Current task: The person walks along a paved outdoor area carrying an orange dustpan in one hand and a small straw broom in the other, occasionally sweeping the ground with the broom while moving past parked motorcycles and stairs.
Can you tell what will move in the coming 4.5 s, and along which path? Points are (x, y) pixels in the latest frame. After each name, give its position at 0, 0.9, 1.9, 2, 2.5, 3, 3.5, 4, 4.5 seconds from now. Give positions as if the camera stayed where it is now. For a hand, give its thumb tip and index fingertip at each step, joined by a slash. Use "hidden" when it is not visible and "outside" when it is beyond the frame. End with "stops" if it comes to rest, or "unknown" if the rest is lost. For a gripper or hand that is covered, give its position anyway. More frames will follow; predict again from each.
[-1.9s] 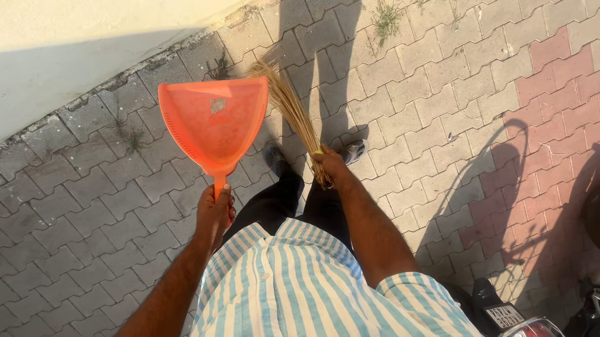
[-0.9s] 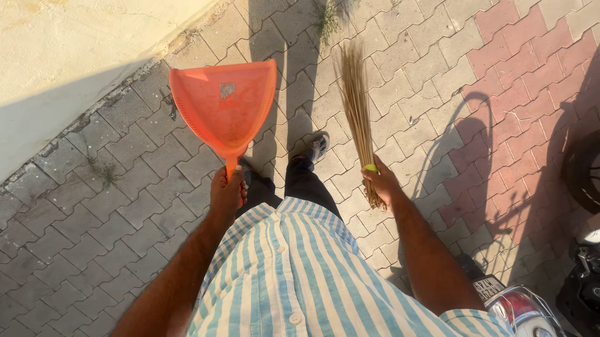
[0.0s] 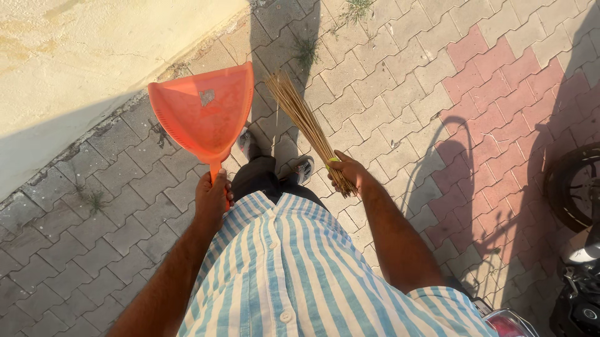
orange plastic dustpan: (205, 112) (178, 53) (241, 23) (249, 24) (275, 40) (332, 61) (372, 59) (437, 51) (453, 31)
straw broom with green band: (310, 131) (301, 22) (331, 89) (301, 104) (377, 110) (424, 129) (436, 144) (421, 203) (481, 97)
left hand: (222, 170)/(225, 179) (185, 112)/(189, 123) (228, 78)/(227, 88) (234, 79)/(232, 89) (263, 99)/(260, 109) (314, 116)/(309, 126) (346, 112)/(340, 121) (393, 83)/(382, 87) (404, 51)/(393, 51)
right hand: (327, 160)/(335, 148) (299, 42)/(301, 42) (325, 123)/(333, 116) (308, 132)/(318, 127) (368, 145)/(376, 137) (409, 160)/(420, 152) (430, 170)/(433, 164) (396, 189)/(393, 195) (454, 97)/(453, 111)

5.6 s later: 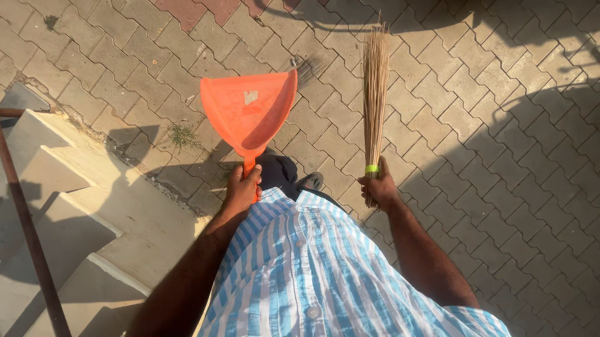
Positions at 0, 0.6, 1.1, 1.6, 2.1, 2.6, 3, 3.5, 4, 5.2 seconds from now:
orange plastic dustpan: (248, 112) (240, 79) (216, 30) (221, 22) (246, 7) outside outside outside outside outside
straw broom with green band: (374, 122) (286, 99) (358, 120) (260, 72) (350, 84) (401, 39) (347, 35) (454, 47) (326, 8) outside
left hand: (260, 164)/(257, 171) (230, 136)/(226, 143) (201, 91)/(196, 98) (204, 81)/(199, 89) (230, 66)/(224, 75) (278, 23)/(273, 32) (291, 28)/(285, 37) (291, 21)/(283, 31) (294, 5)/(288, 17) outside
right hand: (359, 181)/(380, 155) (268, 135)/(287, 117) (319, 152)/(351, 144) (256, 100)/(279, 76) (321, 108)/(341, 103) (373, 98)/(399, 79) (342, 74)/(355, 59) (415, 79)/(436, 74) (328, 31)/(335, 7) outside

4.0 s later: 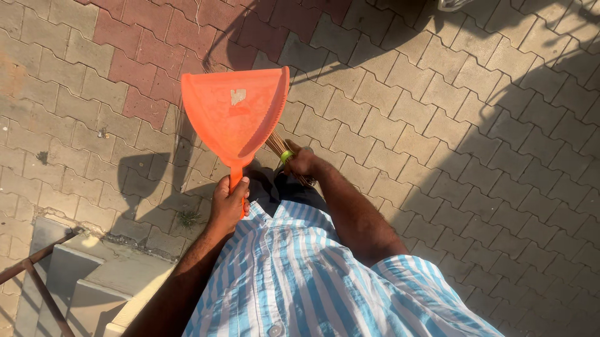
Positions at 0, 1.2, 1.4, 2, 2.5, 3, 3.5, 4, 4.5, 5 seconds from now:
orange plastic dustpan: (235, 112) (176, 46) (164, 59) (141, 30) outside outside outside outside (182, 52) (215, 161)
straw broom with green band: (277, 145) (353, 51) (268, 51) (328, 4) outside outside outside outside (221, 11) (216, 42)
left hand: (245, 179)/(244, 186) (194, 116)/(194, 126) (185, 123)/(187, 133) (170, 99)/(173, 108) (192, 38)/(195, 51) outside/(220, 5) outside outside/(229, 2) (243, 77)/(255, 83) (266, 150)/(277, 149)
right hand: (285, 172)/(286, 135) (326, 103)/(347, 75) (274, 103)/(284, 75) (306, 49)/(324, 37) (294, 13)/outside outside outside outside (274, 25)/(238, 6) (242, 23)/(235, 27)

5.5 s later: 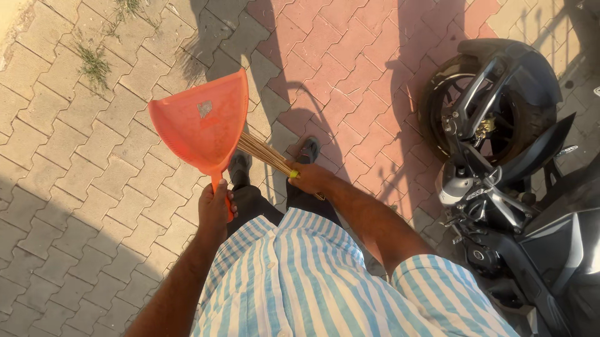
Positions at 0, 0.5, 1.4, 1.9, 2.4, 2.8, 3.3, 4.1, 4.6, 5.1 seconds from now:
orange plastic dustpan: (202, 124) (199, 162) (193, 226) (168, 186) (145, 146) (138, 150) (92, 109) (19, 67) (15, 75) outside
straw broom with green band: (268, 154) (313, 70) (245, 134) (251, 66) (205, 119) (249, 0) (170, 69) (118, 6) (84, 28) outside
left hand: (223, 180)/(227, 189) (236, 203)/(242, 210) (237, 255)/(249, 254) (214, 213)/(227, 213) (197, 177)/(211, 177) (189, 175)/(206, 177) (147, 143)/(166, 146) (74, 106)/(97, 110) (69, 104)/(92, 106) (46, 84)/(73, 87)
right hand: (287, 180)/(284, 157) (332, 111)/(335, 87) (274, 157)/(271, 139) (274, 90)/(281, 89) (223, 129)/(216, 112) (262, 36)/(268, 35) (189, 78)/(190, 72) (146, 23)/(154, 26) (117, 35)/(125, 24) outside

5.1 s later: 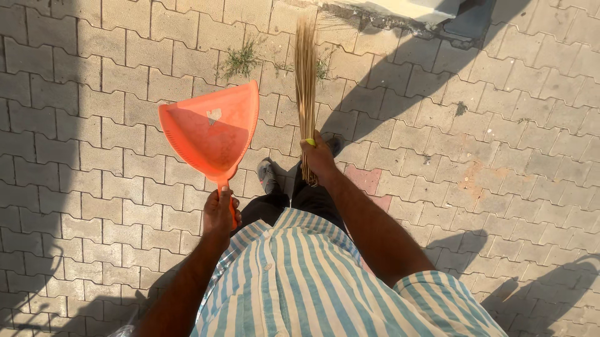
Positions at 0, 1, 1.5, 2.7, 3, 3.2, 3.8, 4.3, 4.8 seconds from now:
orange plastic dustpan: (212, 129) (303, 66) (337, 68) (464, 19) (502, 24) (503, 21) (491, 68) (490, 129) (547, 105)
straw broom with green band: (307, 101) (379, 117) (350, 145) (495, 128) (425, 104) (480, 143) (455, 175) (367, 204) (471, 186)
left hand: (226, 185)/(233, 195) (293, 131)/(295, 142) (319, 127)/(318, 137) (416, 43)/(403, 57) (451, 35)/(434, 45) (450, 29)/(433, 38) (442, 67)/(426, 70) (447, 112)/(435, 107) (517, 78)/(506, 72)
right hand: (300, 136)/(304, 126) (376, 156)/(373, 154) (360, 178)/(362, 167) (473, 138)/(470, 139) (422, 122)/(421, 123) (463, 155)/(455, 156) (433, 177)/(427, 179) (383, 174)/(376, 174) (471, 155)/(459, 159)

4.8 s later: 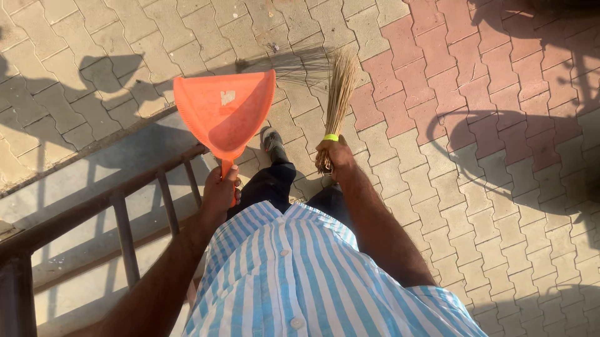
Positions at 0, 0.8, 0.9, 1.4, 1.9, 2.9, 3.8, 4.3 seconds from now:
orange plastic dustpan: (225, 111) (271, 78) (277, 73) (304, 78) (371, 70) (404, 72) outside outside
straw broom with green band: (337, 110) (351, 89) (388, 108) (373, 125) (466, 188) (454, 144) (486, 95) (550, 86)
left hand: (236, 167)/(237, 174) (261, 134)/(256, 142) (266, 133)/(260, 140) (288, 142)/(282, 149) (344, 133)/(334, 140) (377, 130)/(365, 138) (429, 44)/(412, 55) (477, 3)/(460, 14)
right hand: (314, 143)/(320, 140) (335, 151)/(364, 131) (357, 171)/(387, 156) (351, 159)/(354, 147) (424, 199)/(435, 200) (423, 163)/(428, 156) (457, 119)/(460, 114) (506, 141)/(531, 128)

